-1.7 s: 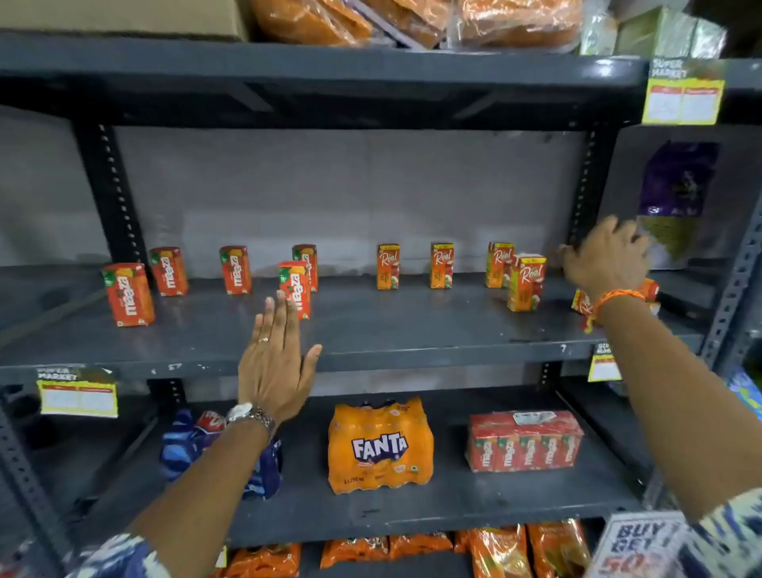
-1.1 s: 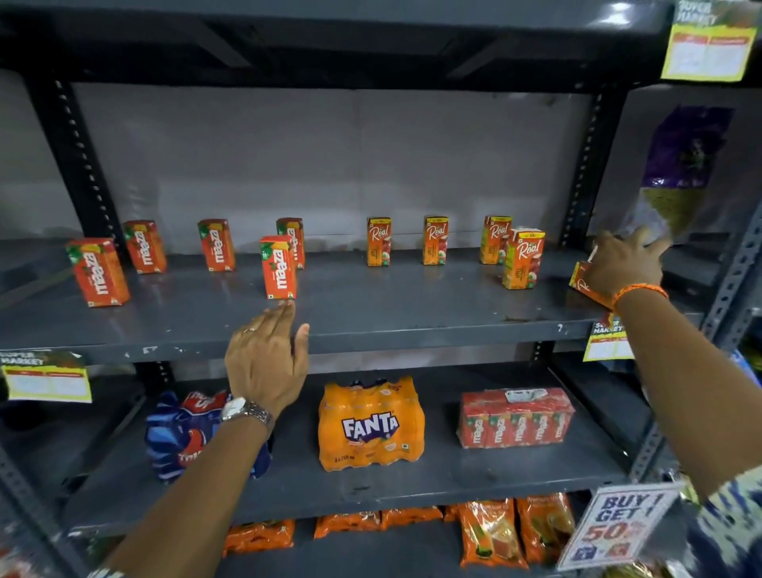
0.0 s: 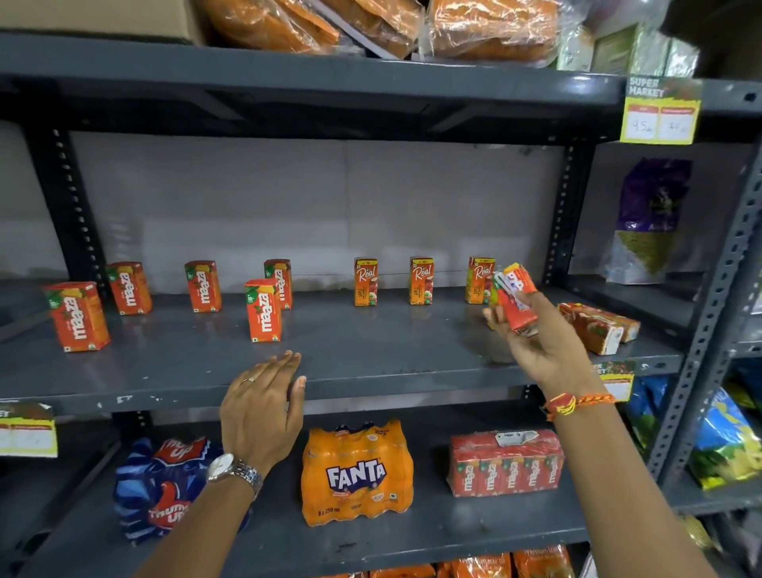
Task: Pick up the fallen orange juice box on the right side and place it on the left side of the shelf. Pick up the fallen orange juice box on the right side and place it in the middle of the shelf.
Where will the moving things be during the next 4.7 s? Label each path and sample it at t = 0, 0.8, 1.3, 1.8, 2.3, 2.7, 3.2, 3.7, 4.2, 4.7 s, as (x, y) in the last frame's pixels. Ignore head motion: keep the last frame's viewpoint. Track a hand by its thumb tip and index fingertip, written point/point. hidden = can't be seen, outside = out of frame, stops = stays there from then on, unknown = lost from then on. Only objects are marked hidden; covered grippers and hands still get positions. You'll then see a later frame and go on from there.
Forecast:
orange Maaza juice box: (516, 297) (428, 306) (233, 310) (173, 318) stops
orange Real juice box: (593, 329) (593, 329) (593, 329) (593, 329) (593, 329) (593, 329) (593, 329) (582, 321) (585, 296) (464, 295)
left hand: (297, 378)/(290, 364) (283, 387)/(279, 365) (149, 393)/(138, 375) (149, 396)/(140, 375) (150, 397)/(138, 373) (219, 391)/(207, 357) (375, 363)/(363, 340) (376, 366)/(371, 354) (378, 369)/(370, 356) (372, 385)/(352, 361)
right hand: (515, 291)/(511, 296) (418, 317)/(417, 306) (223, 325)/(231, 307) (165, 337)/(186, 320) (167, 337)/(193, 314) (314, 283)/(319, 267) (570, 290)/(599, 291) (602, 323)/(614, 318) (580, 302)/(582, 305) (460, 311)/(459, 299)

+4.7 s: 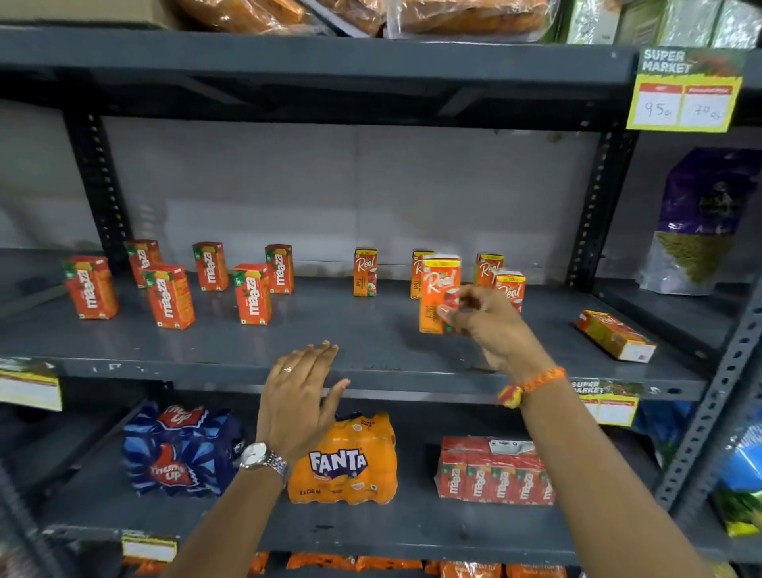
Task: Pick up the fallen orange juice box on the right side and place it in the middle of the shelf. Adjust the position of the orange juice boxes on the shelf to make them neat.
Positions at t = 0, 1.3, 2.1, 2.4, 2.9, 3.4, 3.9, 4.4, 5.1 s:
orange Real juice box: (439, 294) (345, 298) stops
orange Real juice box: (616, 335) (616, 335) (599, 327) (600, 334) (529, 292) (423, 301) (424, 300) (422, 301) (433, 301)
left hand: (341, 378)/(328, 351) (342, 370)/(329, 351) (352, 377)/(338, 347) (352, 379)/(338, 349) (354, 378)/(340, 352) (353, 380)/(342, 351) (408, 339)/(394, 303) (425, 330)/(414, 310) (437, 327)/(421, 303)
right hand: (438, 311)/(440, 298) (479, 285)/(479, 278) (599, 332)/(625, 345) (603, 329)/(621, 340) (516, 314)/(525, 298) (418, 318)/(431, 300) (486, 316)/(511, 297) (495, 334)/(496, 307) (495, 328)/(501, 303)

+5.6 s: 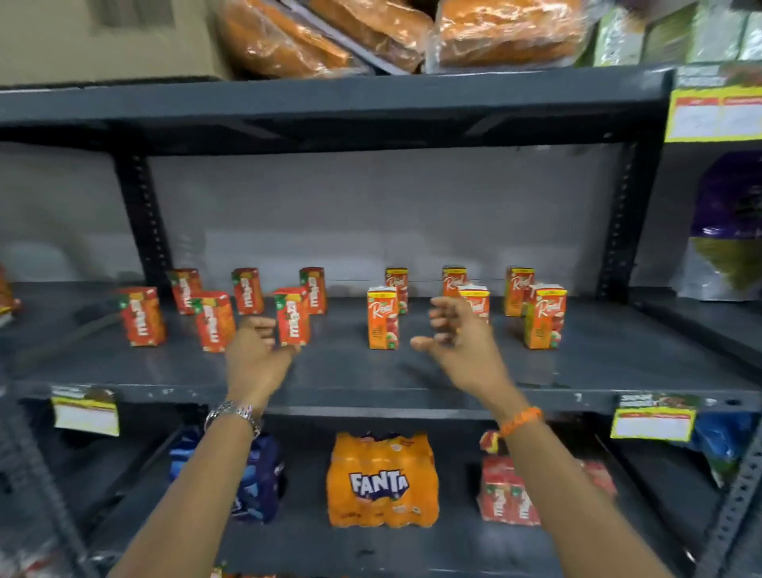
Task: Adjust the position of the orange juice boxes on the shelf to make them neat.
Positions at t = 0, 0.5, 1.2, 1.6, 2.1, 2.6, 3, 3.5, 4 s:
left hand: (304, 346)/(286, 331) (298, 343)/(290, 325) (295, 340)/(287, 318) (240, 337)/(240, 326) (237, 342)/(213, 334) (241, 337)/(209, 329) (186, 298)/(133, 306) (162, 330)/(123, 327) (168, 330)/(126, 328)
right hand: (412, 345)/(430, 308) (381, 342)/(394, 315) (392, 341)/(403, 323) (390, 342)/(410, 325) (357, 402)/(381, 381) stops

